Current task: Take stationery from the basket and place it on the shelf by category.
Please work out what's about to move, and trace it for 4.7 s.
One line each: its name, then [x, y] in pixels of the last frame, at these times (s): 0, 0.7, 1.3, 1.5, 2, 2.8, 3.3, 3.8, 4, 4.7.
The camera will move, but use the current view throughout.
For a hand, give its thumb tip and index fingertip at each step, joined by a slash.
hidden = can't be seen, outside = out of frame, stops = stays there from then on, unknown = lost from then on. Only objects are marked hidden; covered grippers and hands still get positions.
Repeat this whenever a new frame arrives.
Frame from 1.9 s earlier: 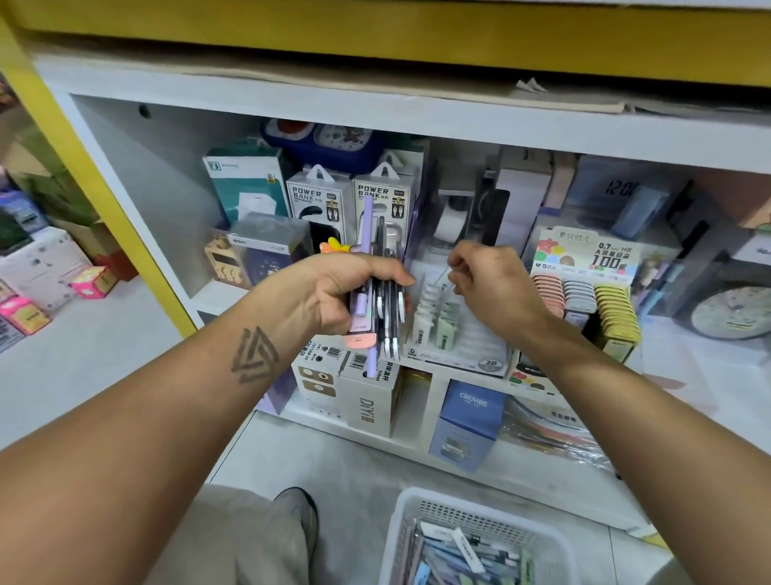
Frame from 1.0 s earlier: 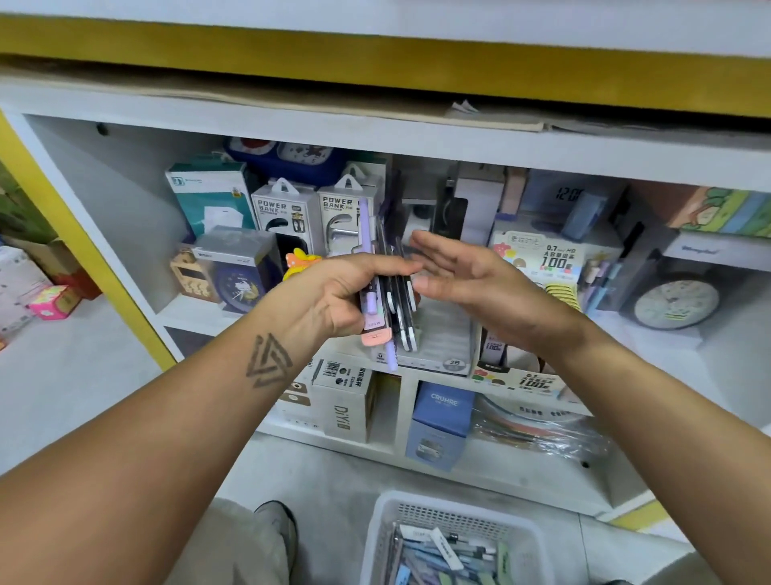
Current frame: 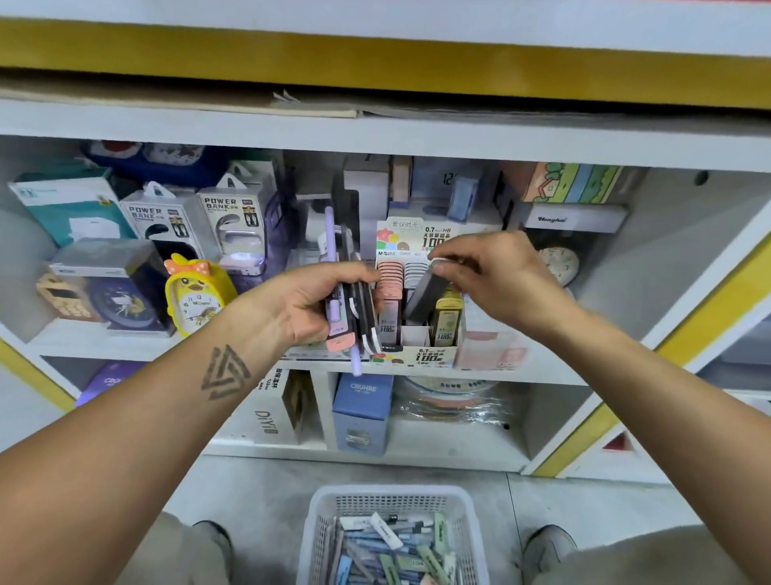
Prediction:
bunch of purple pens and lead cases: [348, 298] [351, 300] [351, 302] [351, 301] [344, 289] [335, 288] [344, 285] [349, 286] [352, 284] [343, 292]
white-capped pencil lead case: hidden hidden hidden hidden [372, 308] [427, 289] [420, 297] hidden hidden hidden
white-capped pencil lead case: hidden hidden hidden hidden hidden hidden hidden [372, 298] [378, 295] [419, 304]
left hand: [382, 288]/[385, 287] [379, 290]/[384, 291] [382, 289]/[386, 291] [380, 289]/[385, 291] [376, 274]/[377, 273] [367, 282]/[361, 279] [373, 281]/[375, 280] [387, 269]/[390, 271] [388, 260]/[394, 267] [381, 276]/[376, 282]
right hand: [432, 263]/[434, 266] [430, 261]/[413, 256] [423, 267]/[426, 259] [413, 267]/[423, 261] [361, 295]/[386, 290] [431, 272]/[435, 247] [416, 276]/[414, 258] [374, 296]/[387, 283] [374, 310]/[384, 283] [423, 272]/[421, 271]

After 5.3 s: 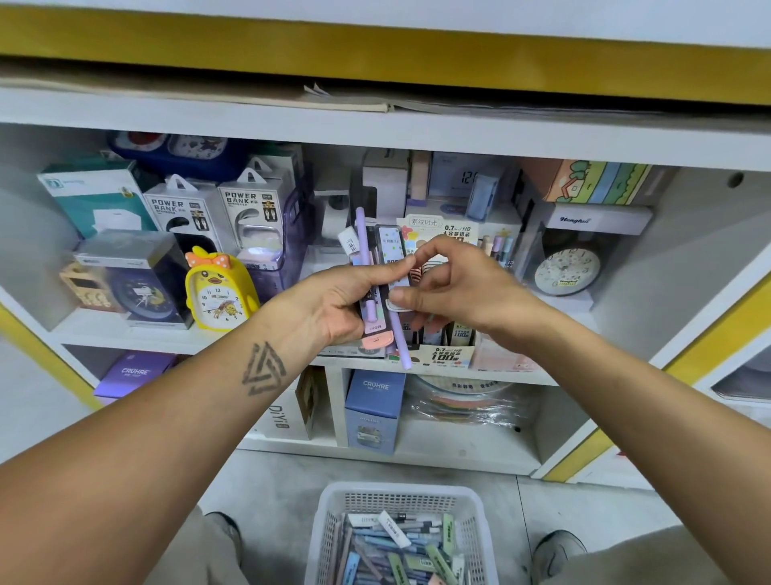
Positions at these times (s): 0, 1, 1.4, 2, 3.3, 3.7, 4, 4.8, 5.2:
bunch of purple pens and lead cases: [377, 289] [373, 294] [377, 297] [383, 313] [357, 304] [373, 310] [367, 310] [340, 298] [349, 301]
white-capped pencil lead case: [394, 265] [439, 302] [440, 313] [435, 319] hidden hidden hidden hidden hidden
white-capped pencil lead case: hidden hidden hidden [425, 249] [436, 321] [435, 322] [435, 322] [435, 322] hidden
white-capped pencil lead case: hidden hidden hidden hidden hidden [410, 298] [415, 275] [434, 276] [441, 321]
left hand: [419, 271]/[425, 275] [406, 292]/[406, 286] [416, 298]/[418, 286] [424, 324]/[430, 317] [395, 304]/[399, 301] [412, 315]/[417, 307] [406, 314]/[414, 311] [368, 302]/[377, 289] [378, 304]/[387, 291]
right hand: [395, 296]/[411, 275] [439, 278]/[445, 261] [437, 289]/[439, 281] [436, 233]/[435, 215] [436, 294]/[437, 298] [407, 265]/[405, 244] [435, 246]/[421, 234] [452, 224]/[449, 225] [429, 290]/[441, 290]

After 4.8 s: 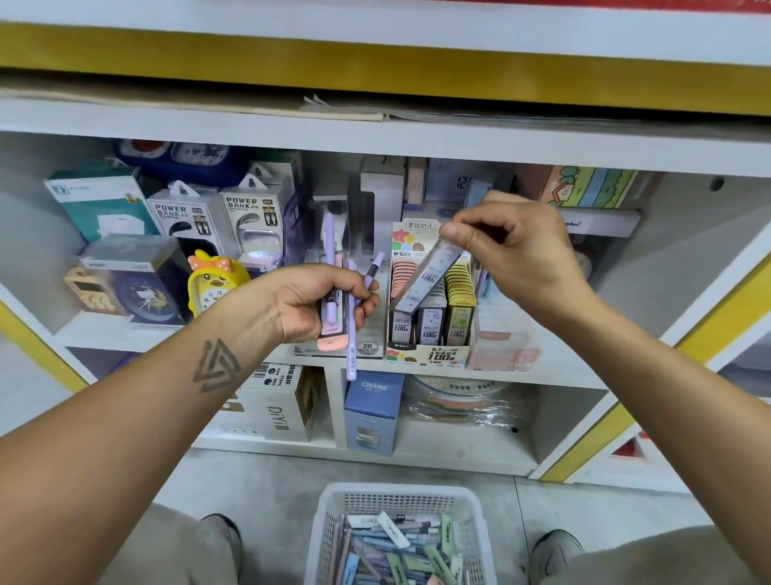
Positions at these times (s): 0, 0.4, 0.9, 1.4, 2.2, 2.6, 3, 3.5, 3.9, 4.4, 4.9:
bunch of purple pens and lead cases: [339, 299] [348, 302] [374, 306] [377, 293] [406, 289] [393, 279] [399, 280] [423, 288] [428, 292] [421, 319] [386, 269]
white-capped pencil lead case: [429, 276] [437, 321] [431, 326] stops
purple pen: [367, 280] [377, 278] [402, 291] [504, 271] [493, 277] hidden hidden hidden hidden hidden hidden
purple pen: [352, 323] [360, 326] [384, 330] [392, 318] [424, 299] [419, 295] [509, 273] [496, 279] hidden hidden hidden
purple pen: hidden hidden hidden hidden [389, 248] [385, 243] [387, 245] [407, 254] [416, 263] [471, 227] [456, 248]
pink-capped pencil lead case: hidden hidden hidden [370, 308] [400, 295] [393, 295] [401, 292] [429, 292] [431, 298] [420, 318] [386, 269]
left hand: [366, 303]/[374, 290] [375, 305]/[385, 292] [407, 309]/[421, 300] [415, 282]/[417, 283] [437, 283]/[451, 275] [437, 276]/[443, 268] [438, 269]/[443, 268] [452, 287]/[468, 279] [464, 294]/[472, 289] [482, 294]/[466, 303] [432, 259]/[425, 251]
right hand: [446, 227]/[444, 228] [424, 291]/[437, 291] [421, 258]/[421, 253] [532, 212]/[531, 209] [506, 255]/[496, 255] [442, 241]/[437, 250] [527, 220]/[528, 214] [510, 255]/[515, 254] [476, 238]/[472, 236] [481, 207]/[469, 214] [494, 238]/[491, 236]

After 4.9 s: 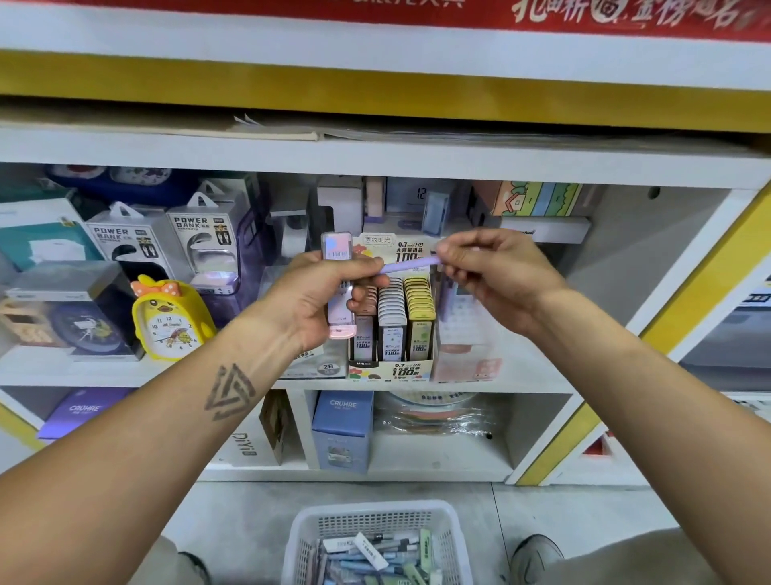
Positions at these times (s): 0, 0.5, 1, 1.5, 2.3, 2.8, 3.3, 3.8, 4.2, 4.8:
bunch of purple pens and lead cases: [340, 287] [368, 309] [369, 304] hidden hidden hidden hidden hidden hidden hidden
purple pen: [410, 263] [458, 286] [455, 301] hidden hidden hidden hidden hidden hidden hidden
pink-capped pencil lead case: [340, 287] [367, 306] [364, 307] [347, 292] [242, 299] [269, 333] [201, 271] [149, 259] [164, 262] [191, 320]
white eraser: hidden hidden [388, 283] [371, 251] [304, 286] [309, 306] [295, 279] [273, 290] hidden hidden
white eraser: hidden hidden hidden hidden [288, 357] [293, 356] [244, 305] [191, 297] [197, 304] [273, 275]
left hand: [385, 275]/[380, 267] [401, 289]/[404, 291] [394, 285]/[409, 284] [376, 259]/[377, 254] [277, 312]/[273, 300] [278, 366]/[250, 361] [217, 305]/[209, 309] [167, 281]/[159, 287] [179, 279]/[175, 284] [195, 287]/[194, 287]
right hand: [446, 252]/[444, 250] [465, 257]/[472, 254] [460, 275]/[467, 279] [364, 290]/[361, 284] [327, 272]/[320, 266] [325, 286]/[315, 281] [310, 264]/[306, 258] [288, 283]/[281, 290] [228, 288]/[211, 270] [282, 254]/[275, 256]

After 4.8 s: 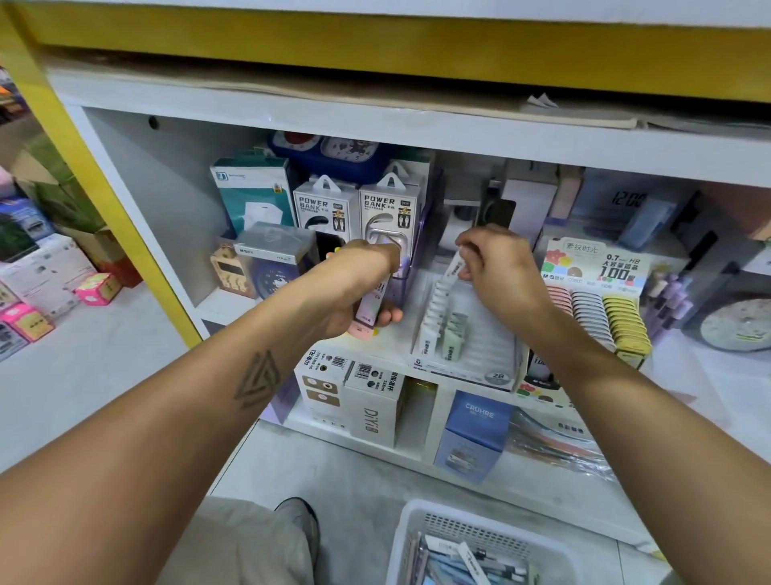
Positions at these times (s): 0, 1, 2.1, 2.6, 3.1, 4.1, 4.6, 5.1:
pink-capped pencil lead case: [372, 299] [411, 276] [542, 354] stops
white eraser: [453, 268] [444, 283] hidden hidden hidden hidden hidden hidden
bunch of pastel pens and blue erasers: hidden hidden hidden hidden hidden outside [513, 581] [493, 583]
left hand: [395, 270]/[392, 270] [414, 262]/[409, 253] [534, 355]/[556, 339] [488, 527]/[492, 514] outside outside outside outside/[511, 567]
right hand: [467, 248]/[456, 248] [453, 260]/[440, 255] [576, 334]/[562, 332] [546, 542]/[522, 533] outside outside [541, 576]/[526, 562] [524, 570]/[504, 536]

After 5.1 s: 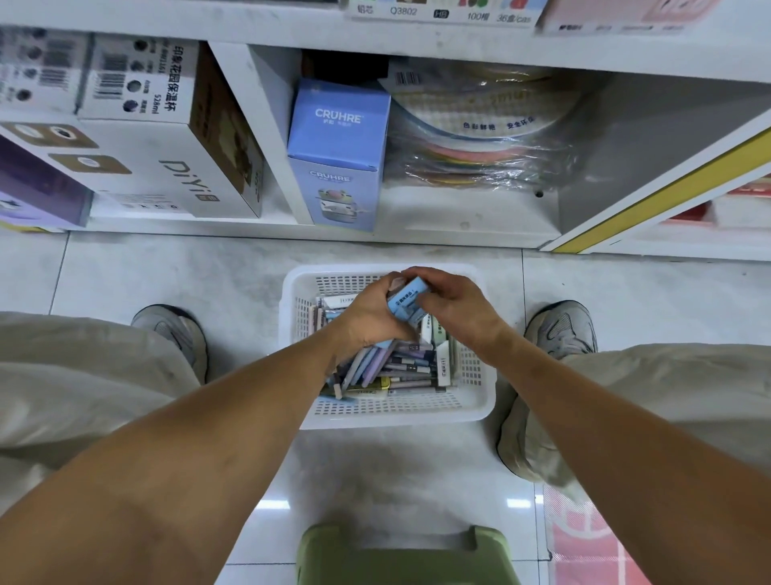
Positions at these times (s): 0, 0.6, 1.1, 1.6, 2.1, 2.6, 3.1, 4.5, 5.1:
bunch of pastel pens and blue erasers: [395, 320] [400, 314] [426, 278] [424, 221] outside hidden hidden hidden hidden
gray pen: hidden hidden hidden hidden [520, 115] hidden hidden outside outside
left hand: [411, 340]/[415, 300] [413, 329]/[413, 310] [447, 279]/[444, 251] [455, 180]/[457, 171] unknown
right hand: [425, 299]/[404, 274] [448, 310]/[433, 273] [459, 298]/[440, 282] [480, 297]/[427, 255] [570, 182]/[522, 160] unknown

